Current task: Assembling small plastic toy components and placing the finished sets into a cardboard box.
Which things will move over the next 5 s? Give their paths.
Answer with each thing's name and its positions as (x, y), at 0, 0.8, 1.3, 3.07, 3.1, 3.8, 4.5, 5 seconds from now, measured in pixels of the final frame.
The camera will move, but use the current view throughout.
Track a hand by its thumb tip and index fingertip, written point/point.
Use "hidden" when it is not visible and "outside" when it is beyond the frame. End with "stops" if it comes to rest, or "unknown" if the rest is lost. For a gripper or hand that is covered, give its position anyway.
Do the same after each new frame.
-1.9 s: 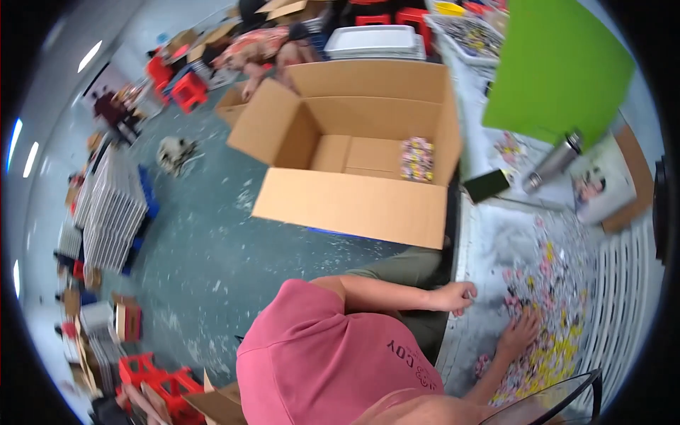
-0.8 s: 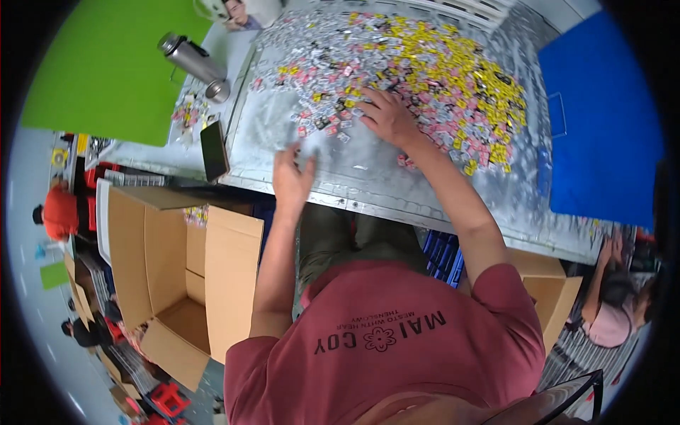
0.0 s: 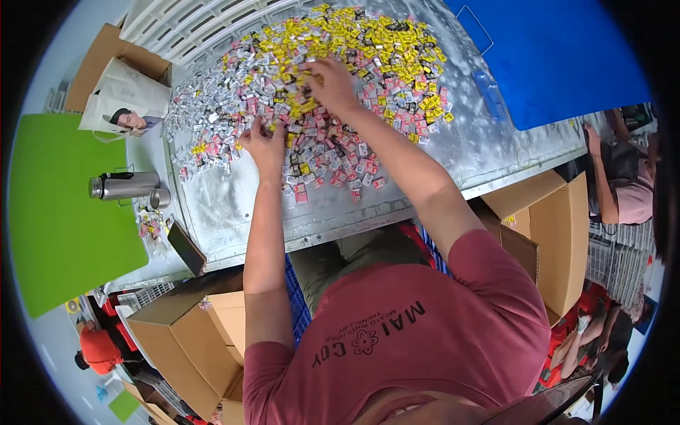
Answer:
pile of small colorful plastic tiles: (329, 96) (320, 101) (315, 103) (311, 80) (306, 81) (302, 87) stops
left hand: (279, 124)/(259, 116) (317, 147)/(301, 114) (292, 122)/(288, 108) (271, 190)/(257, 180) (261, 184)/(246, 174) (274, 177)/(263, 156) (266, 198)/(258, 184) (264, 200)/(255, 190)
right hand: (306, 77)/(307, 62) (349, 173)/(353, 129) (314, 126)/(308, 106) (302, 142)/(284, 130) (296, 148)/(278, 136) (283, 148)/(271, 142) (287, 169)/(278, 162) (268, 177)/(261, 175)

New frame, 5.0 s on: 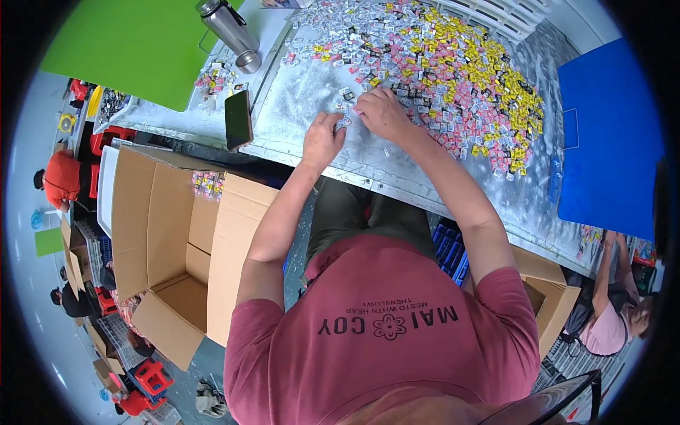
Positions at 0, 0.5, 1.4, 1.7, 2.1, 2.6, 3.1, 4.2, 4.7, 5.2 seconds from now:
strip of black, pink and yellow toy tiles: hidden hidden (362, 106) (361, 114) (358, 118) (359, 118) (356, 118) (359, 147) (360, 154) (362, 152)
left hand: (343, 130)/(342, 117) (344, 125)/(342, 112) (352, 97)/(345, 89) (348, 107)/(347, 96) (349, 128)/(353, 111) (354, 124)/(353, 112) (349, 126)/(347, 113) (350, 158)/(347, 145) (351, 160)/(351, 148) (357, 160)/(356, 149)
right hand: (361, 115)/(357, 109) (372, 91)/(373, 86) (366, 109)/(362, 100) (367, 124)/(363, 114) (368, 123)/(360, 115) (363, 126)/(360, 114) (361, 124)/(357, 114) (368, 153)/(362, 141) (368, 157)/(366, 149) (370, 158)/(368, 148)

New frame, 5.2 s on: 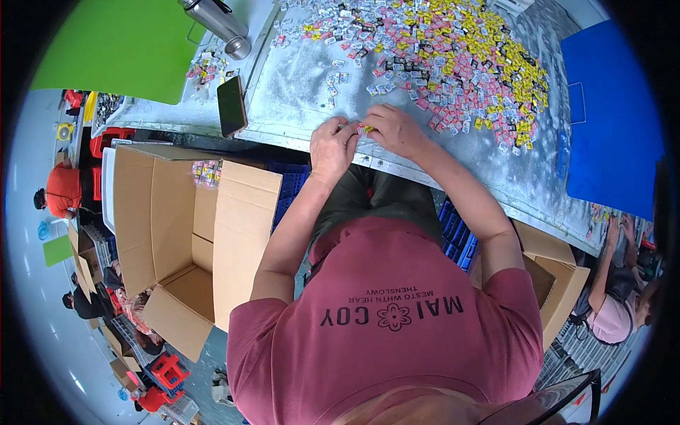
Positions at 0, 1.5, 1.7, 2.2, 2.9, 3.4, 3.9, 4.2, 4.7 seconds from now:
strip of black, pink and yellow toy tiles: (360, 129) (389, 140) stops
left hand: (355, 137)/(354, 126) (379, 129)/(379, 117) (370, 109)/(373, 95) (358, 98)/(361, 85) (365, 92)/(369, 78) (368, 91)/(369, 76) (376, 92)/(375, 78) (367, 88)/(369, 78) (359, 95)/(358, 81)
right hand: (369, 134)/(366, 125) (395, 104)/(395, 86) (376, 86)/(370, 70) (388, 87)/(379, 74) (384, 86)/(377, 71) (383, 88)/(376, 78) (377, 57)/(377, 52) (383, 70)/(382, 65) (377, 92)/(370, 83)

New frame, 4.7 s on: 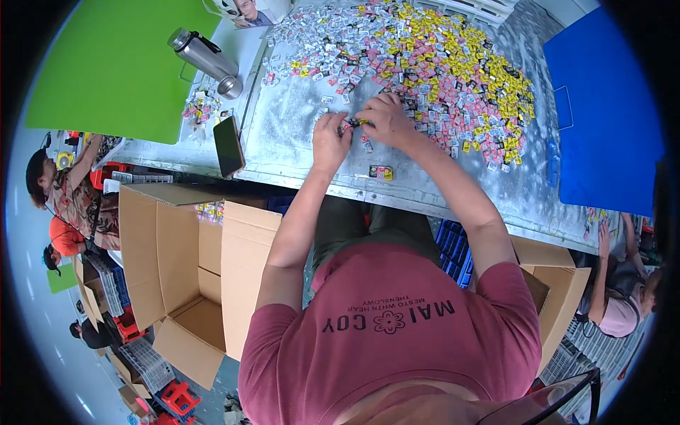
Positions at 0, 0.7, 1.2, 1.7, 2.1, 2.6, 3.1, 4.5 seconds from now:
right hand: (366, 125)/(359, 117) (365, 139)/(365, 131) (372, 125)/(369, 120) (371, 120)/(364, 111) (357, 96)/(351, 85) (357, 95)/(357, 90) (365, 98)/(361, 90) (374, 130)/(365, 119)

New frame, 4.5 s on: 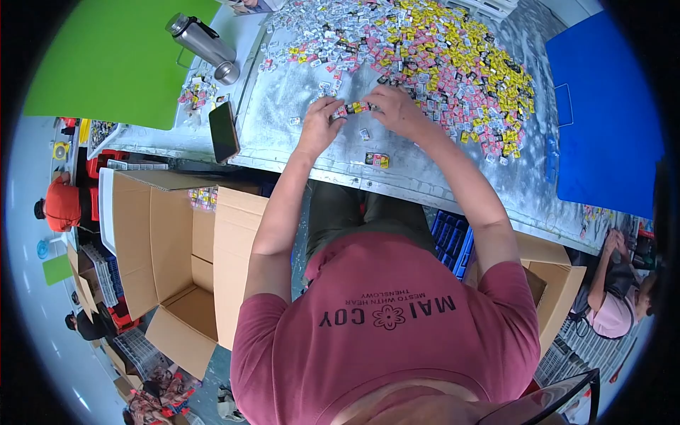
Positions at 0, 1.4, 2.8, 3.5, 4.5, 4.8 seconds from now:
left hand: (342, 119)/(342, 102) (353, 138)/(357, 129) (336, 122)/(334, 110) (338, 135)/(335, 124) (331, 125)/(324, 109) (335, 123)/(333, 106)
right hand: (373, 117)/(364, 106) (386, 71)/(384, 66) (383, 85)/(377, 75) (387, 98)/(387, 93) (376, 111)/(368, 100) (368, 112)/(357, 99)

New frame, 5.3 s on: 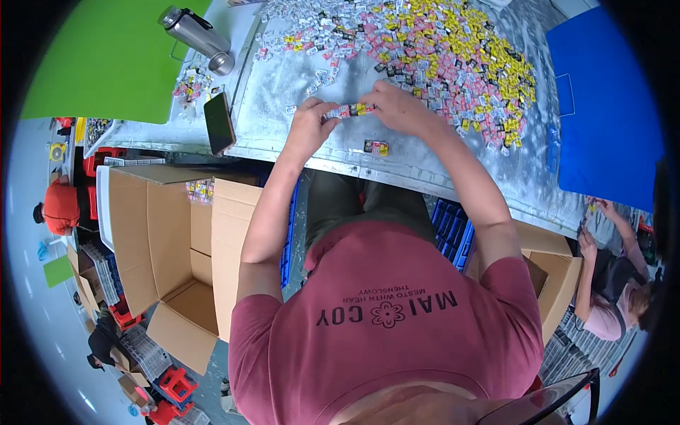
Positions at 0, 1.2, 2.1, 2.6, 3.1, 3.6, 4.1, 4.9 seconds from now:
strip of black, pink and yellow toy tiles: (376, 148) (376, 148) (375, 143) (375, 142) (377, 144) (379, 143) (364, 138) (243, 83)
strip of black, pink and yellow toy tiles: (353, 109) (371, 153) (378, 153) (384, 155) (378, 155) (379, 155) (357, 147) (237, 88)
left hand: (335, 121)/(335, 104) (352, 156)/(350, 146) (377, 185)/(388, 152) (374, 187)/(386, 152) (373, 174)/(373, 137) (370, 168)/(373, 132) (355, 150)/(360, 126) (257, 82)/(238, 74)
right hand: (371, 114)/(363, 103) (391, 160)/(392, 151) (394, 164)/(396, 158) (395, 167)/(396, 160) (392, 173)/(392, 152) (392, 172)/(393, 146) (394, 167)/(398, 143) (370, 154)/(377, 143)

